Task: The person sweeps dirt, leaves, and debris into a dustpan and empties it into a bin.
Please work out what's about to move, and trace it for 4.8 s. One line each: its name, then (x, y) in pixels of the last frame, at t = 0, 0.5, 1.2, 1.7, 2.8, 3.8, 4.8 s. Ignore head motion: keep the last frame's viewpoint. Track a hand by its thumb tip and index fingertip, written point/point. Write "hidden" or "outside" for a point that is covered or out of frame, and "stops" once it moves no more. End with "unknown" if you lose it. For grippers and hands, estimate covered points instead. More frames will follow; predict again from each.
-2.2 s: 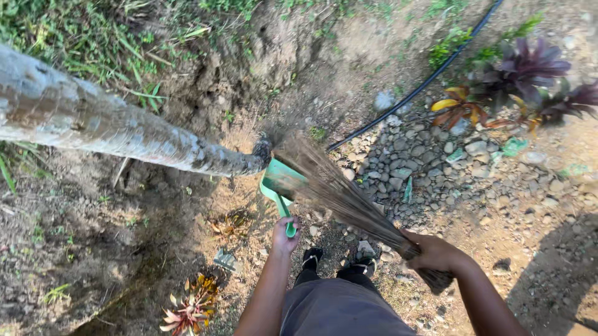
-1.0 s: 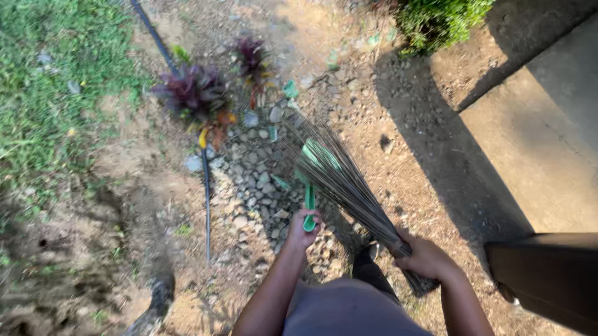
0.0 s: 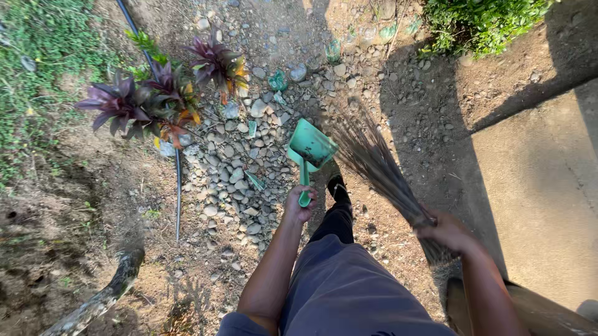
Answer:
green long-handled dustpan: (307, 157) (296, 129) (302, 124) (300, 124) (264, 102) outside outside
brown stick broom: (392, 185) (354, 124) (385, 104) (392, 96) (325, 98) outside outside
left hand: (306, 188)/(309, 189) (311, 136)/(309, 138) (309, 135)/(309, 137) (308, 143)/(308, 145) (282, 125)/(281, 126) outside outside
right hand: (417, 235)/(419, 215) (378, 157)/(378, 141) (442, 121)/(421, 98) (450, 103)/(431, 80) (389, 119)/(375, 96) outside outside

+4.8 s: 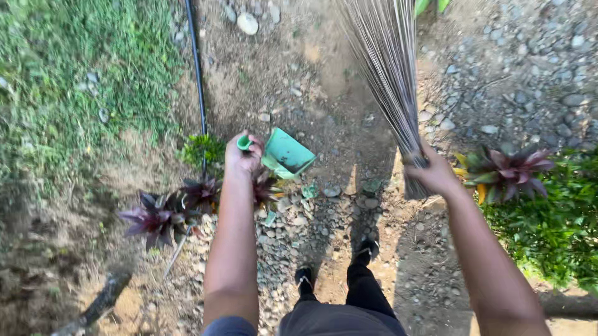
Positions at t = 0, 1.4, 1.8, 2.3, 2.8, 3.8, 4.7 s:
green long-handled dustpan: (280, 155) (255, 160) (250, 164) (335, 220) outside outside outside
brown stick broom: (394, 89) (313, 129) (340, 197) (429, 290) outside outside outside
left hand: (246, 132)/(247, 137) (211, 157)/(214, 160) (240, 167)/(242, 169) (313, 269)/(313, 266) outside outside outside
right hand: (408, 172)/(416, 137) (346, 187)/(348, 175) (374, 269)/(382, 231) outside outside outside outside

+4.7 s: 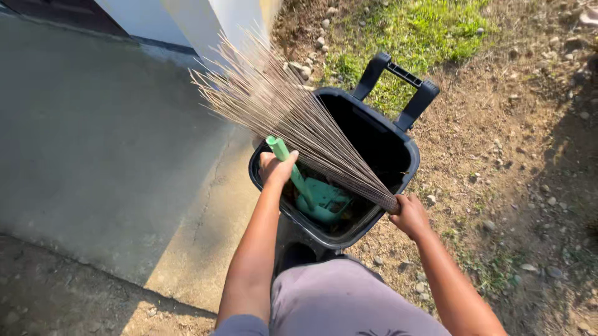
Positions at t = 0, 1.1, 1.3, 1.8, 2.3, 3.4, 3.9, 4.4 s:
green long-handled dustpan: (313, 193) (306, 179) (305, 177) (331, 141) (392, 76) outside outside outside
brown stick broom: (313, 140) (335, 151) (336, 149) (382, 122) (439, 83) outside outside outside
black wheeled trash bin: (336, 168) (353, 198) (354, 197) (397, 176) (449, 143) (484, 17) outside outside
left hand: (297, 154)/(279, 158) (296, 143)/(280, 138) (296, 143)/(281, 136) (331, 98)/(319, 93) (398, 34)/(392, 22) outside outside outside
right hand: (388, 218)/(395, 199) (401, 194)/(417, 198) (407, 196)/(425, 196) (458, 181)/(474, 184) (507, 133)/(535, 141) outside outside outside

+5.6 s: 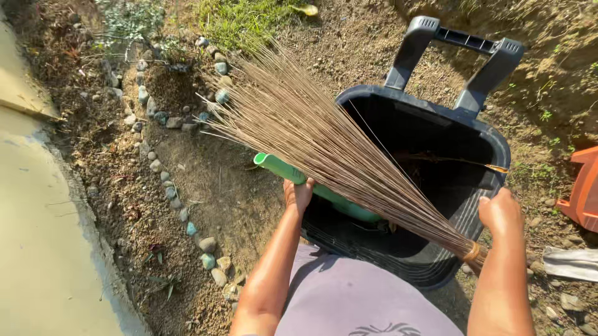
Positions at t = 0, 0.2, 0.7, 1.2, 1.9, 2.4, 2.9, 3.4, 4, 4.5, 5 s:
green long-handled dustpan: (335, 198) (328, 154) (332, 91) (337, 33) (191, 190) (242, 296) (248, 275) (220, 227) (180, 216) (163, 160) (170, 140)
brown stick broom: (350, 166) (346, 131) (345, 60) outside (284, 117) (276, 241) (266, 210) (223, 170) (183, 173) (254, 122) (229, 110)
black wheeled trash bin: (406, 185) (404, 148) (389, 90) (375, 101) stops
left hand: (313, 174)/(302, 168) (311, 135)/(302, 129) (322, 74)/(315, 77) (326, 21)/(320, 25) (194, 224)/(181, 217) (249, 307)/(242, 307) (251, 302)/(239, 300) (214, 265)/(222, 258) (184, 248)/(191, 248) (172, 178)/(177, 180) (171, 147)/(178, 151)
right hand: (483, 194)/(504, 192) (475, 140)/(493, 137) (422, 88)/(436, 67) (443, 77)/(447, 64) (313, 167)/(304, 146) (306, 244)/(311, 254) (304, 213)/(308, 220) (269, 180)/(267, 188) (199, 171)/(202, 182) (262, 152)/(268, 155) (255, 145)/(269, 135)

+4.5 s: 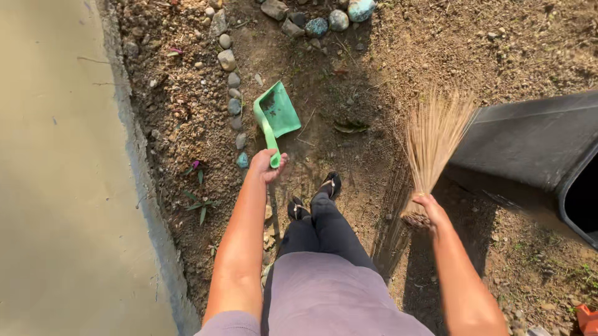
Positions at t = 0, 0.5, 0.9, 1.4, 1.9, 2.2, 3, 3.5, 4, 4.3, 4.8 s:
green long-handled dustpan: (272, 118) (291, 92) (282, 89) (294, 66) (284, 67) (258, 70) (245, 84) (248, 62) (252, 67) (252, 83) (255, 100)
brown stick broom: (430, 157) (407, 120) (345, 137) (322, 143) (316, 132) (308, 97) outside outside outside (301, 44) (312, 100)
left hand: (276, 149)/(279, 151) (289, 105)/(292, 112) (287, 108)/(287, 111) (293, 92)/(294, 96) (295, 91)/(297, 98) (241, 105)/(247, 110) (256, 106)/(263, 101) (246, 82)/(252, 77) (249, 84)/(257, 77) (252, 94)/(258, 87) (271, 108)/(275, 111)
right hand: (412, 193)/(410, 192) (420, 194)/(428, 175) (379, 215)/(385, 187) (313, 203)/(330, 191) (304, 181)/(323, 171) (343, 193)/(357, 153) outside outside outside (367, 53)/(349, 41) (355, 149)/(351, 120)

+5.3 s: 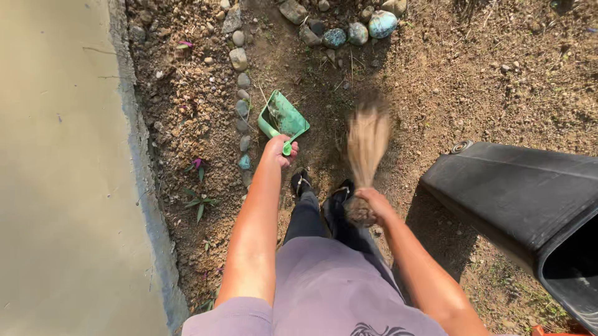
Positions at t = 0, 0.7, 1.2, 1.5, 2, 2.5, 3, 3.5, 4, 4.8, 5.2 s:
green long-handled dustpan: (280, 120) (277, 126) (310, 124) (479, 137) outside outside outside outside outside hidden hidden
brown stick broom: (366, 159) (321, 158) (386, 182) (535, 211) outside outside outside outside outside outside hidden
left hand: (290, 139)/(293, 144) (271, 132)/(274, 138) (283, 165)/(282, 170) (370, 212)/(375, 182) outside/(566, 308) outside outside outside outside outside unknown
right hand: (358, 192)/(357, 191) (331, 205)/(341, 181) (372, 276)/(405, 250) (412, 291)/(457, 288) outside outside outside outside outside outside unknown

